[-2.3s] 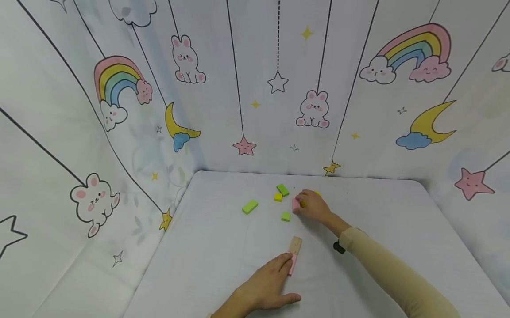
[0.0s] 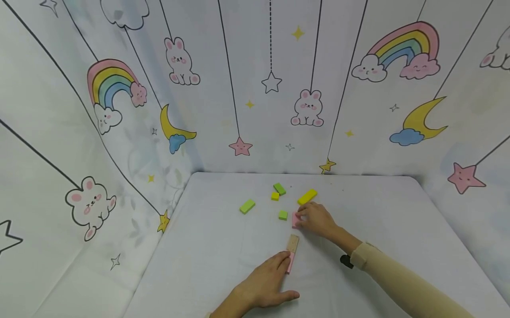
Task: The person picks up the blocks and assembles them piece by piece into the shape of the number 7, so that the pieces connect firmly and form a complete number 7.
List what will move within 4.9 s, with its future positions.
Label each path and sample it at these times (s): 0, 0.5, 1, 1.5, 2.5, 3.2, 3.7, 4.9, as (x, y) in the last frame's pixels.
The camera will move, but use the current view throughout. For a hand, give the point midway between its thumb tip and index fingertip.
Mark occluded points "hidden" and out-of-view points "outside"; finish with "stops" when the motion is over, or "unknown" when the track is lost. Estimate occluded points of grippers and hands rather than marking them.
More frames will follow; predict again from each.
right hand: (298, 221) (299, 224) (299, 226) (299, 228) (300, 230) (299, 230) (299, 230) (310, 196)

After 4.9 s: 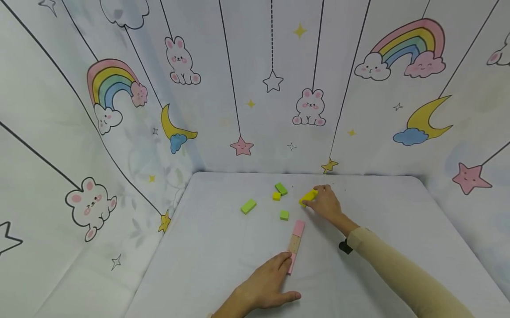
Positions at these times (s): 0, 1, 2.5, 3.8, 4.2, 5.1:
long yellow block: (308, 197) (307, 198) (305, 201) (304, 205) stops
right hand: (311, 196) (311, 201) (308, 204) (308, 206) stops

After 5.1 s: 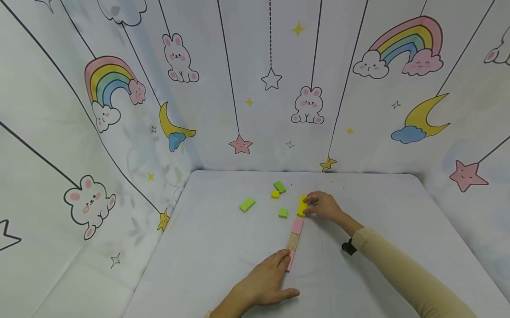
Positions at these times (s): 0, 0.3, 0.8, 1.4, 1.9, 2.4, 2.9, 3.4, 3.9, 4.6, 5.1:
right hand: (306, 208) (306, 208) (306, 209) (306, 210) (305, 212) (305, 212) (305, 212) (303, 208) (295, 211) (288, 214) (288, 211)

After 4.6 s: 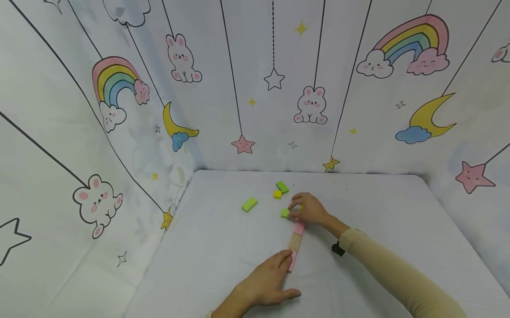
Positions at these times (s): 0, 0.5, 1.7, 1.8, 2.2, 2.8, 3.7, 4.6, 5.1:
small square green block: (285, 213) (286, 210) (289, 202) (290, 201) (291, 199) (293, 197) (296, 193) (302, 193) (304, 193)
right hand: (290, 214) (290, 211) (295, 203) (295, 202) (296, 200) (299, 197) (302, 194) (308, 193) (310, 194)

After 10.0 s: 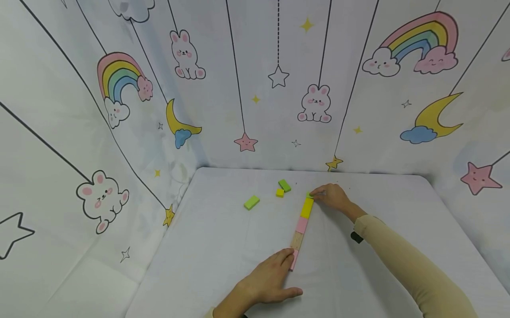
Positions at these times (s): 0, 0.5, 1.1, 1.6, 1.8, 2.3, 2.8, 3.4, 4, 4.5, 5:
right hand: (315, 197) (315, 193) (307, 189) (300, 185) (296, 183) (291, 185) (289, 188) (289, 188) (292, 189) (295, 190) (297, 191)

